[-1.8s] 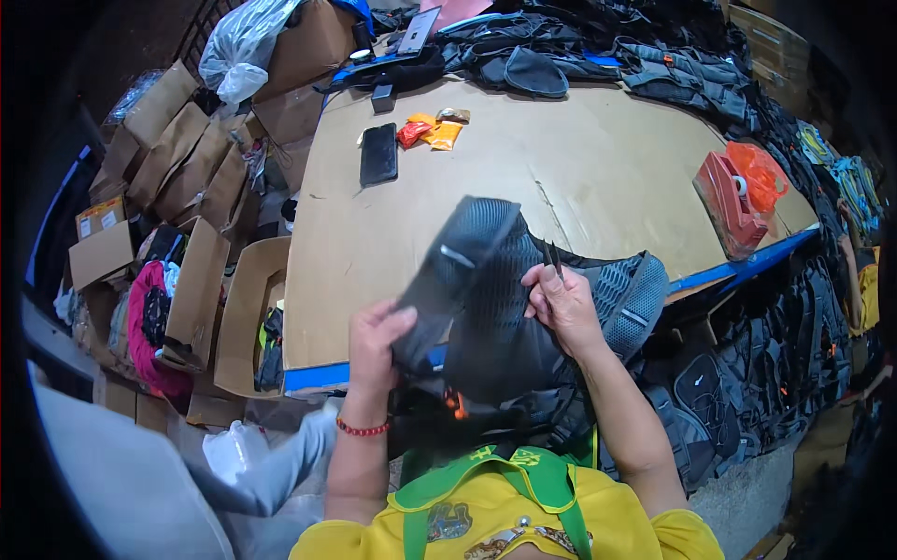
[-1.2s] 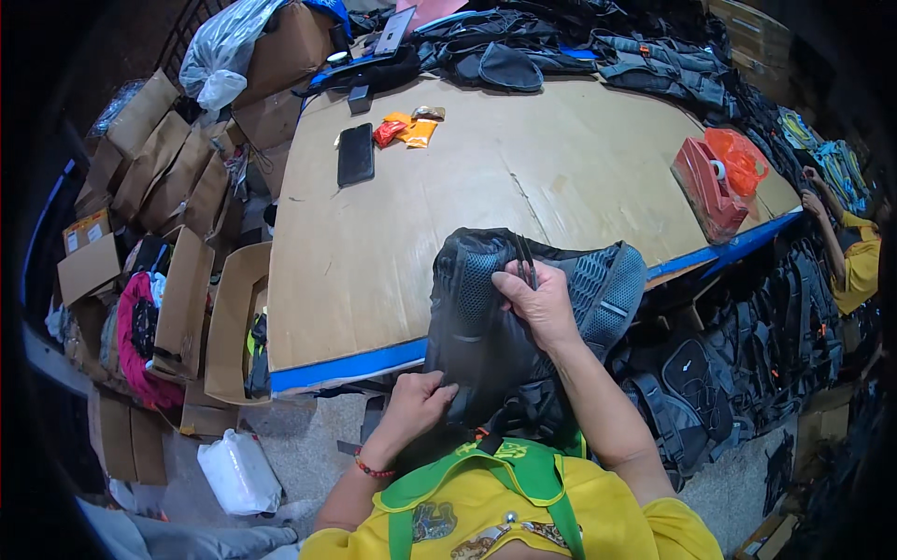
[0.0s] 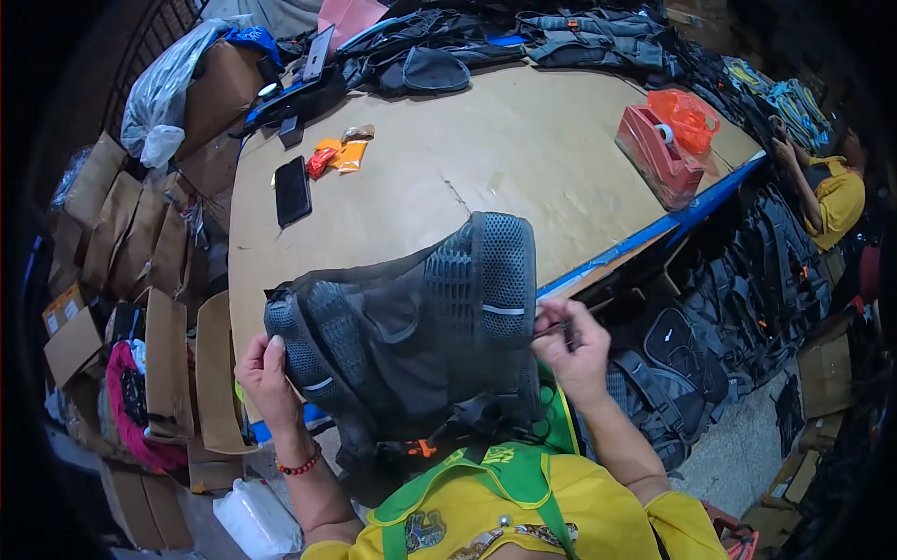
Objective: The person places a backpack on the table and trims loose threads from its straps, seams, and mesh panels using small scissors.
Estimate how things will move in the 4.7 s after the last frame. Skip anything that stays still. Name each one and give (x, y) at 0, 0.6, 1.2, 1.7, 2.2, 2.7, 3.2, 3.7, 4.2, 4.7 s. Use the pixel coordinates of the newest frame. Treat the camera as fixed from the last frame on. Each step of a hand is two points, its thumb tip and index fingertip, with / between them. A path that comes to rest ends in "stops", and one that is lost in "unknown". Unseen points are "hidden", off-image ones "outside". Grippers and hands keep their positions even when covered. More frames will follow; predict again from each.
grey backpack with blue mesh and orange buckle: (406, 357) (394, 361) (404, 370) (412, 378) (436, 371) (434, 368) (434, 372) (430, 368) stops
small black thread scissors: (558, 330) (442, 393) (440, 416) (551, 322) (569, 287) (560, 253) (551, 256) (549, 264) (518, 273) (456, 214)
left hand: (279, 345)/(285, 339) (408, 304)/(403, 277) (434, 310)/(430, 308) (467, 345)/(470, 347) (357, 318)/(339, 289) (335, 251)/(331, 256) (418, 326)/(423, 319) (379, 253)/(381, 253) (380, 210)/(385, 209) (406, 216)/(407, 220)
right hand: (540, 332)/(545, 309) (447, 381)/(437, 373) (447, 401)/(435, 391) (515, 327)/(510, 319) (541, 298)/(535, 296) (537, 263)/(531, 270) (534, 263)/(536, 274) (540, 266)/(550, 261) (514, 275)/(514, 257) (445, 233)/(446, 237)

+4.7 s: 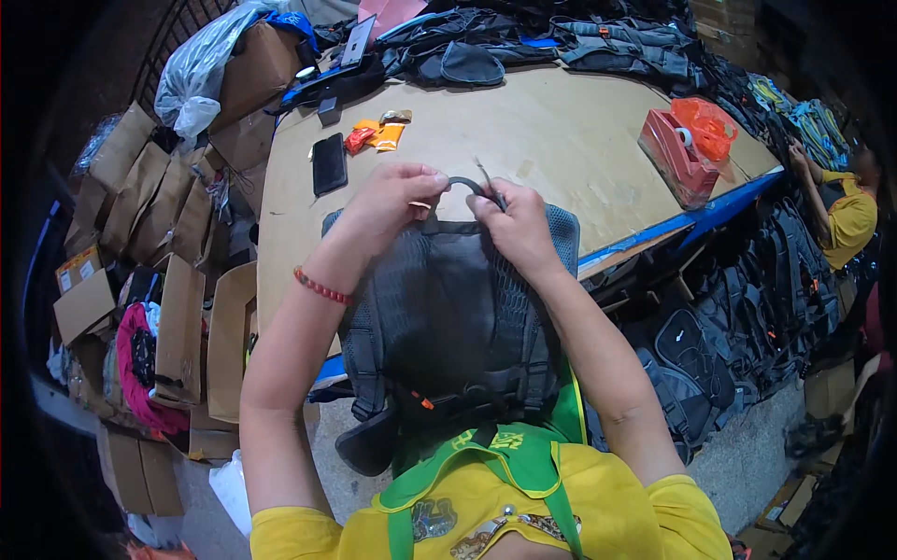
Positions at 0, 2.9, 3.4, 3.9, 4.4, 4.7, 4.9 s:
small black thread scissors: (489, 186) (451, 219) (457, 216) (482, 205) (492, 198) (483, 201) (472, 225)
left hand: (444, 182)/(445, 186) (433, 226)/(439, 226) (433, 225)/(439, 228) (433, 220)/(438, 227) (435, 203)/(442, 215) (440, 234)/(445, 238) (437, 233)/(443, 239)
right hand: (478, 202)/(478, 207) (460, 220)/(476, 225) (466, 216)/(479, 221) (484, 203)/(490, 203) (486, 211)/(491, 221) (476, 209)/(488, 214) (466, 214)/(480, 210)

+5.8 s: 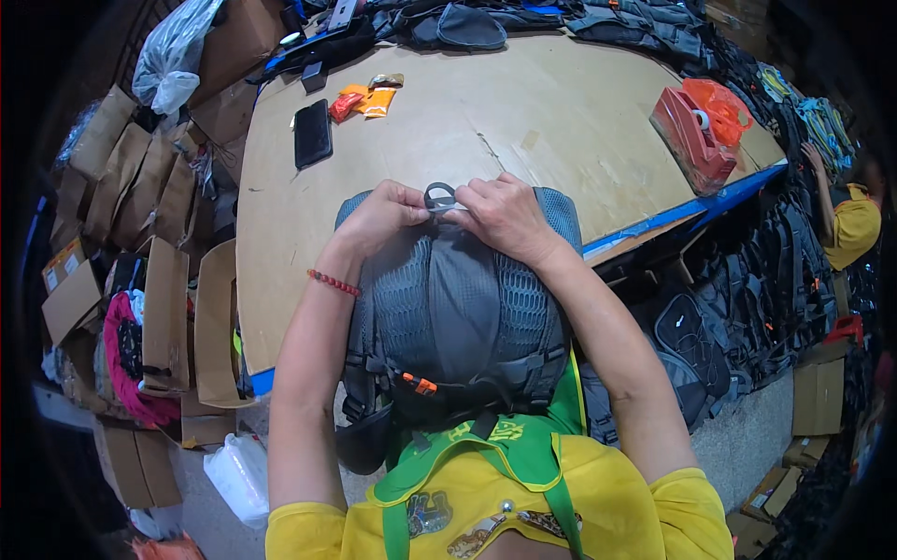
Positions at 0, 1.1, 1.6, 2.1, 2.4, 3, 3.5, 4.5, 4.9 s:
grey backpack with blue mesh and orange buckle: (455, 319) (458, 317) (459, 317) (460, 318) (461, 318) (458, 315) (456, 319) (466, 310) (458, 260)
small black thread scissors: (448, 207) (442, 207) (444, 205) (442, 207) (449, 198) (532, 156) (527, 174) (574, 319) (615, 173)
left hand: (422, 218)/(436, 216) (428, 217)/(441, 214) (428, 218)/(432, 217) (428, 220)/(433, 219) (429, 217)/(437, 215) (418, 250)/(431, 240) (440, 271)/(434, 231) (414, 406)/(385, 371) (427, 372)/(416, 321)
right hand: (452, 208)/(471, 204) (450, 206)/(467, 201) (450, 204)/(464, 195) (448, 207)/(465, 200) (453, 202)/(470, 195) (512, 164)/(507, 174) (521, 180)/(520, 181) (553, 323)/(563, 290) (591, 176)/(583, 129)

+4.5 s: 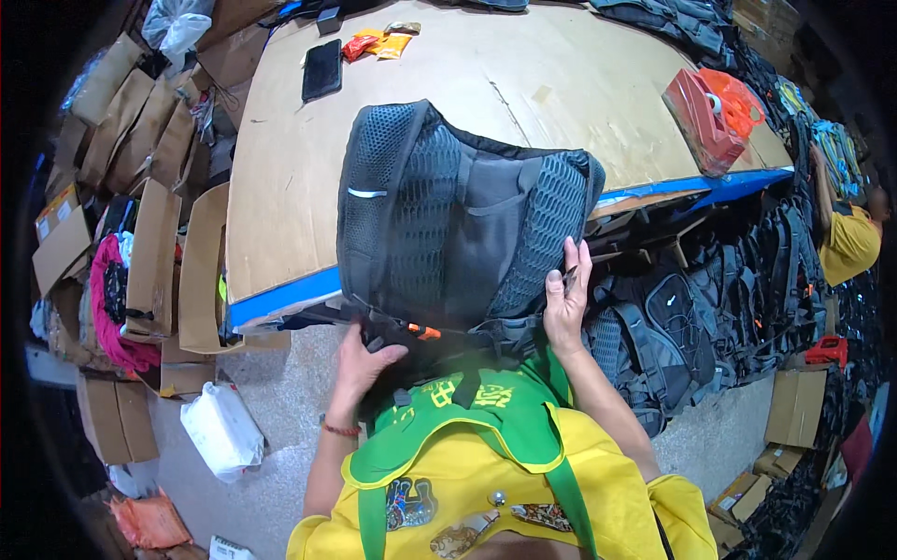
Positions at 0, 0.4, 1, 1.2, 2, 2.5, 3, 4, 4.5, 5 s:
grey backpack with blue mesh and orange buckle: (462, 252) (464, 185) (481, 183) (482, 170) (475, 179) (478, 175) (487, 178) (487, 189) (486, 186) (481, 178)
small black thread scissors: (572, 273) (629, 121) (568, 154) (522, 207) (463, 179) (593, 134) (627, 174) (678, 247) (555, 294) (559, 275)
left hand: (398, 349)/(372, 312) (418, 304)/(412, 250) (424, 215)/(435, 167) (459, 258)/(468, 225) (456, 241)/(459, 211) (459, 238)/(462, 210) (456, 238)/(460, 212) (409, 238)/(404, 197) (368, 276)/(339, 238) (325, 263)/(331, 236)
right hand: (550, 274)/(563, 243) (605, 120)/(601, 77) (565, 159)/(557, 132) (523, 199)/(508, 183) (481, 184)/(477, 176) (568, 135)/(568, 144) (539, 257)/(543, 246) (651, 240)/(646, 243) (551, 291)/(540, 264) (552, 285)/(542, 250)

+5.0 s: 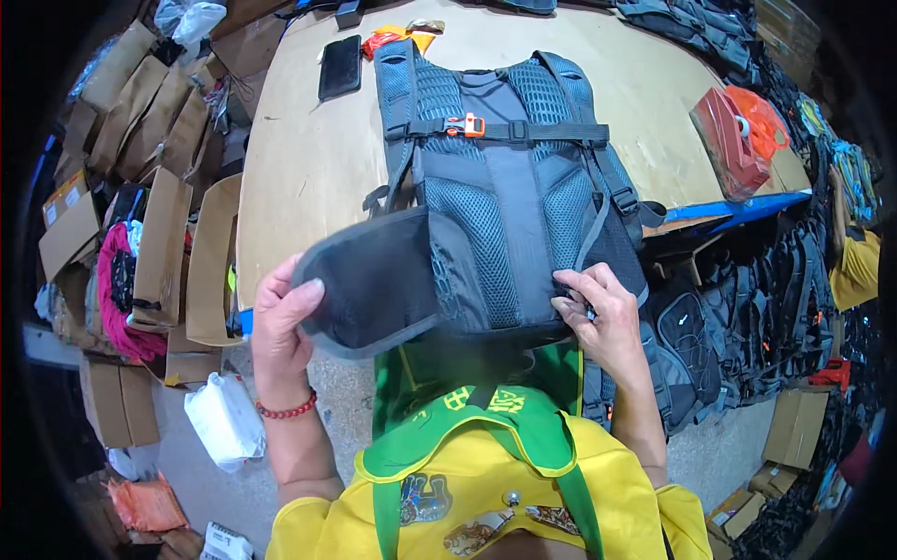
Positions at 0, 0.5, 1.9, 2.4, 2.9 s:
grey backpack with blue mesh and orange buckle: (505, 199) (508, 199) (508, 195) (517, 200) (524, 196)
small black thread scissors: (577, 301) (600, 288) (518, 259) (614, 255) (632, 259)
left hand: (337, 286)/(343, 255) (487, 375)/(507, 329) (465, 281)/(467, 264) (462, 272)/(464, 244) (417, 273)/(397, 238)
right hand: (570, 310)/(563, 275) (581, 291)/(576, 266) (485, 269)/(478, 256) (569, 258)/(569, 260) (604, 262)/(606, 247)

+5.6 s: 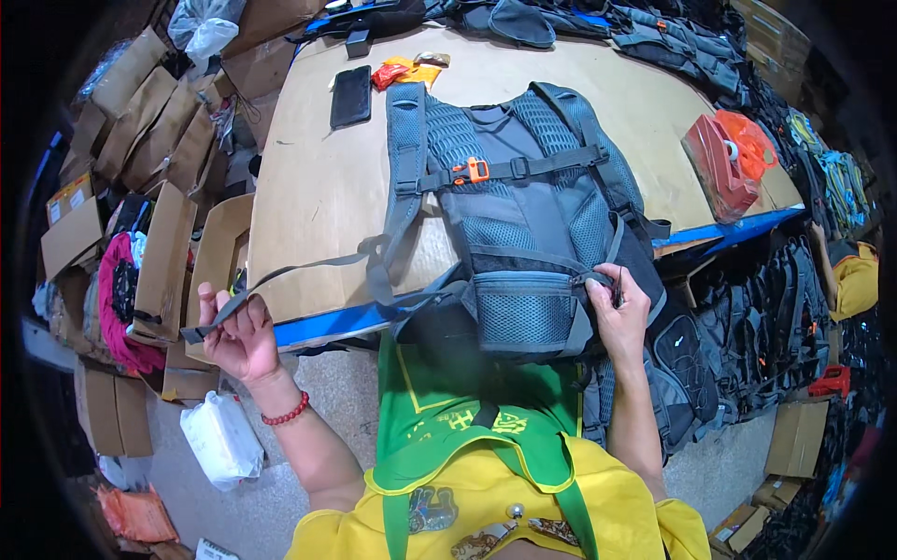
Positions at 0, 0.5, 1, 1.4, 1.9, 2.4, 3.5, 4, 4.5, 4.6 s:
grey backpack with blue mesh and orange buckle: (526, 224) (535, 225) (547, 222) (540, 220) (561, 223) (538, 246) (526, 237) (522, 233) (528, 245) (529, 249)
small black thread scissors: (617, 290) (605, 290) (657, 263) (642, 228) (706, 227) (558, 325) hidden (636, 185) (669, 265) (672, 293)
left hand: (206, 302)/(203, 290) (451, 309)/(458, 299) (533, 351)/(540, 303) (530, 351)/(536, 302) (534, 336)/(541, 292) (560, 202)/(562, 192) (549, 239)/(574, 190) (536, 235)/(563, 184) (531, 198)/(529, 146) (524, 186)/(516, 141)
right hand: (594, 288)/(596, 274) (584, 289)/(590, 270) (648, 263)/(653, 239) (631, 237)/(640, 225) (684, 234)/(679, 217) (566, 337)/(551, 310) (592, 182)/(597, 186) (634, 189)/(623, 194) (665, 272)/(654, 272) (661, 298)/(653, 296)

